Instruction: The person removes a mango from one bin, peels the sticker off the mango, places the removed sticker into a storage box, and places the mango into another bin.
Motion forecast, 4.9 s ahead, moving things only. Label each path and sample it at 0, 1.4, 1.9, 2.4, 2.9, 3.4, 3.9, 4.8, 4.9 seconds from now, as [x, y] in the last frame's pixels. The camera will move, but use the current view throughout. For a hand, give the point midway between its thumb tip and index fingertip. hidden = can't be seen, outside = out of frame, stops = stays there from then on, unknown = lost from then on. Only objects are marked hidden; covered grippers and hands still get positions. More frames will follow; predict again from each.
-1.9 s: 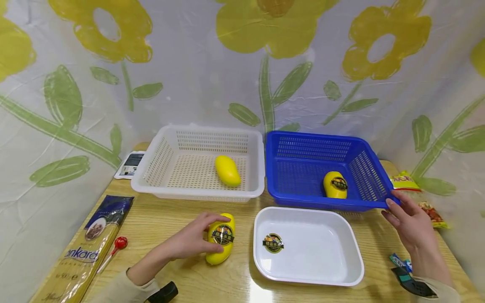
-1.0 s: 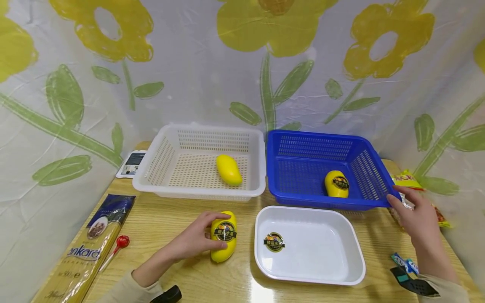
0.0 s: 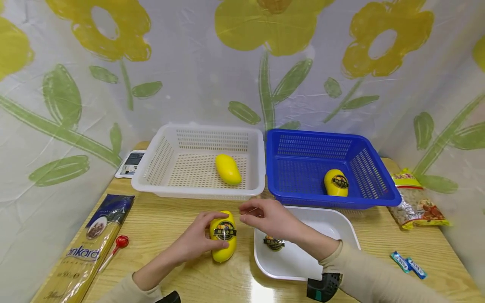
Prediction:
round black and gold sticker: [224, 231] [222, 232] [223, 232] [231, 221] [276, 218] [297, 231] [295, 235] [296, 239] [295, 239]
right hand: [234, 212] [220, 225] [221, 224] [229, 215] [271, 214] [287, 226] [286, 231] [288, 236] [288, 237]

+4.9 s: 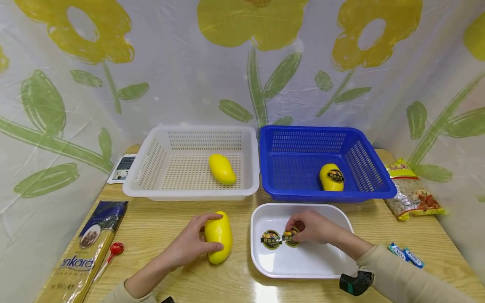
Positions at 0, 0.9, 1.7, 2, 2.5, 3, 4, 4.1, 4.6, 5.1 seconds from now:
yellow mango: [218, 237] [218, 237] [219, 238] [219, 238] [217, 238] [217, 238] [214, 238] [212, 238] [207, 241] [206, 242]
left hand: [218, 229] [218, 229] [219, 229] [219, 228] [201, 215] [132, 174] [132, 181] stops
right hand: [285, 235] [283, 237] [283, 229] [277, 221] [261, 211] [235, 216] [204, 230] [202, 230] [193, 233] [191, 233]

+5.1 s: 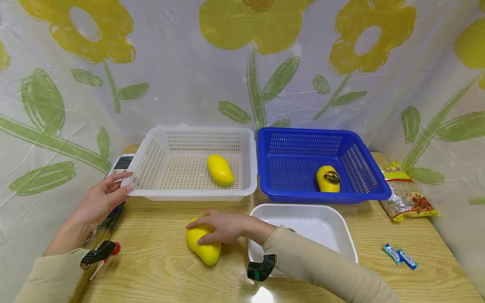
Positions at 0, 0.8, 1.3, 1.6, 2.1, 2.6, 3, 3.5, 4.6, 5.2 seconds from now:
yellow mango: [203, 242] [228, 229] [240, 192] [235, 170] [220, 165] [207, 175] [206, 176] [205, 179] [212, 177] [211, 178]
yellow mango: [221, 170] [221, 170] [221, 170] [221, 170] [221, 170] [221, 170] [217, 157] [228, 160] stops
right hand: [189, 233] [217, 220] [233, 181] [227, 160] [210, 153] [195, 167] [195, 168] [195, 173] [206, 166] [258, 185]

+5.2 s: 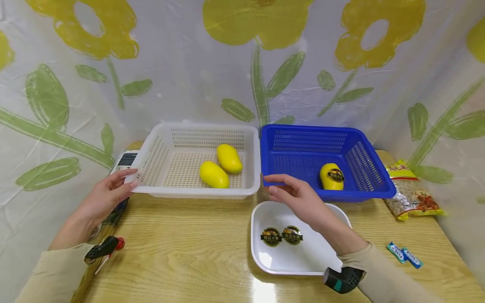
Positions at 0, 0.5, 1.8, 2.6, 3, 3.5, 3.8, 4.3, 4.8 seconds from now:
left hand: [135, 176] [135, 177] [141, 149] [233, 142] [270, 148] [290, 155] [293, 157] [312, 152] [320, 162]
right hand: [262, 183] [292, 205] [381, 181] [377, 181] stops

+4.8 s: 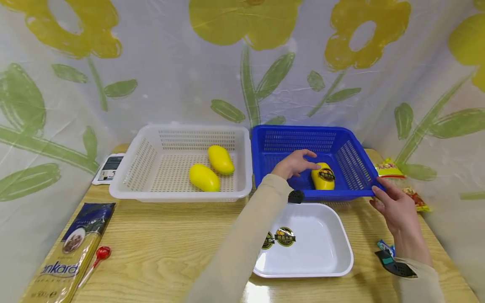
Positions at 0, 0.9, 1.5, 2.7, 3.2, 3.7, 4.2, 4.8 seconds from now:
left hand: [312, 162] [321, 167] [324, 174] [324, 175] [320, 176] [316, 177] [317, 173] [317, 166]

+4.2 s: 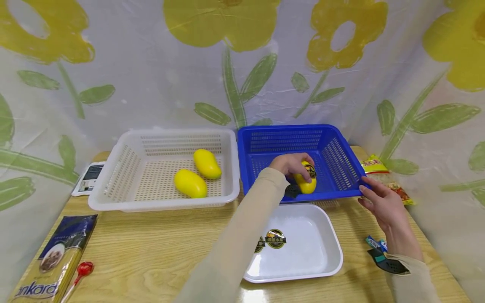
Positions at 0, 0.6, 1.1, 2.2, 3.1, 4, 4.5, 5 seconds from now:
yellow mango with sticker: [305, 177] [305, 172] [283, 200] [194, 260] [189, 253] [188, 248] [191, 247] [192, 246]
left hand: [305, 173] [304, 167] [279, 196] [196, 259] [190, 243] [193, 242] [194, 239] [195, 237]
right hand: [352, 180] [351, 180] [349, 180] [349, 181] [349, 180] [352, 169] [257, 189] [195, 227]

